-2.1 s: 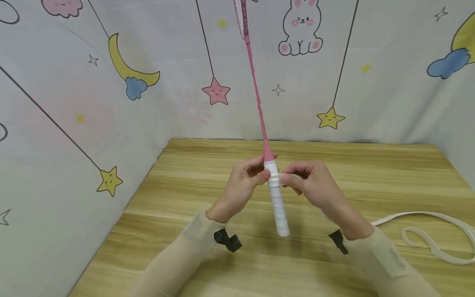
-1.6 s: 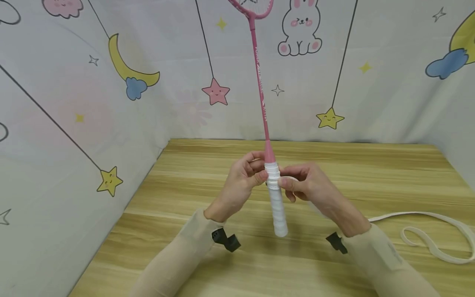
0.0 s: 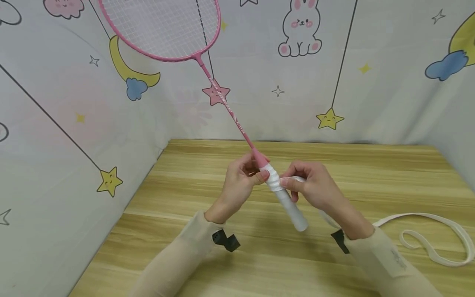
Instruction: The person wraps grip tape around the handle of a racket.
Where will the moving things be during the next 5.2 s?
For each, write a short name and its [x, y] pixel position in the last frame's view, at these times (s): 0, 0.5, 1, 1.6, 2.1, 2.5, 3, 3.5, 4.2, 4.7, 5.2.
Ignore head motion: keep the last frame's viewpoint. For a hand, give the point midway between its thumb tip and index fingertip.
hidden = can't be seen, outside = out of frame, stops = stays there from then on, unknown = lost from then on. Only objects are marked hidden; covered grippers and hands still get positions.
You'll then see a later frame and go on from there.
pink badminton racket: [229, 109] [246, 110] [244, 107] [246, 104] [252, 98] [250, 100] [248, 102] [245, 99] [252, 96] [258, 89] [247, 98]
right hand: [277, 183] [280, 189] [276, 186] [268, 185] [269, 178] [270, 179] [273, 181] [275, 181] [270, 178] stops

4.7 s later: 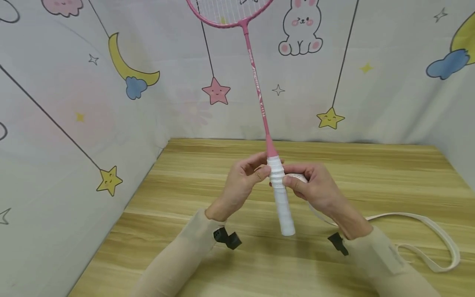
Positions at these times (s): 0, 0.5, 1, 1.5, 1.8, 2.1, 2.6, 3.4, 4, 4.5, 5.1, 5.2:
pink badminton racket: [258, 88] [247, 97] [250, 97] [247, 98] [249, 93] [251, 86] [255, 91] [252, 89] [250, 92] stops

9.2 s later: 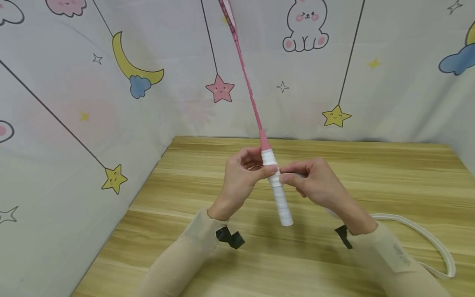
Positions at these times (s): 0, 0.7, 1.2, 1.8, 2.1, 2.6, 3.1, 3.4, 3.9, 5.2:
pink badminton racket: [250, 92] [248, 89] [250, 84] [256, 87] [255, 89] [255, 88] [254, 87] [256, 85] [252, 86] [256, 81]
white grip tape: [413, 224] [412, 227] [413, 227] [412, 229] [413, 229] [412, 228] [413, 231] [413, 231] [413, 233] [411, 236]

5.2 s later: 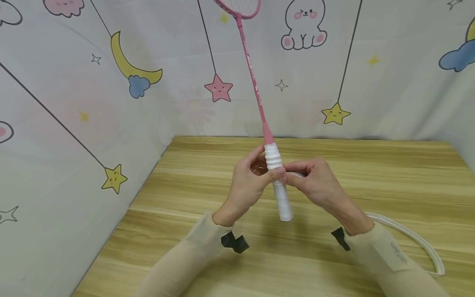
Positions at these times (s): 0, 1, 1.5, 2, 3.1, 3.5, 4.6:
pink badminton racket: [254, 79] [253, 81] [256, 81] [259, 80] [266, 78] [264, 80] [257, 75]
white grip tape: [410, 233] [413, 235] [413, 236] [414, 238] [405, 238] [405, 238] [411, 245]

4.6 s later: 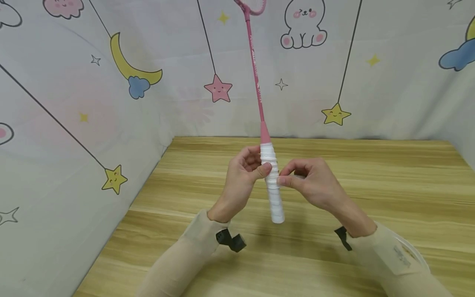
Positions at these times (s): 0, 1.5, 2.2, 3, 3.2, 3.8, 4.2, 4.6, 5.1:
pink badminton racket: [256, 76] [256, 74] [258, 73] [252, 74] [248, 76] [250, 70] [248, 67] [256, 66] [254, 72]
white grip tape: [410, 246] [296, 174] [294, 174] [278, 176] [278, 176] [277, 176] [278, 176] [297, 171] [293, 174]

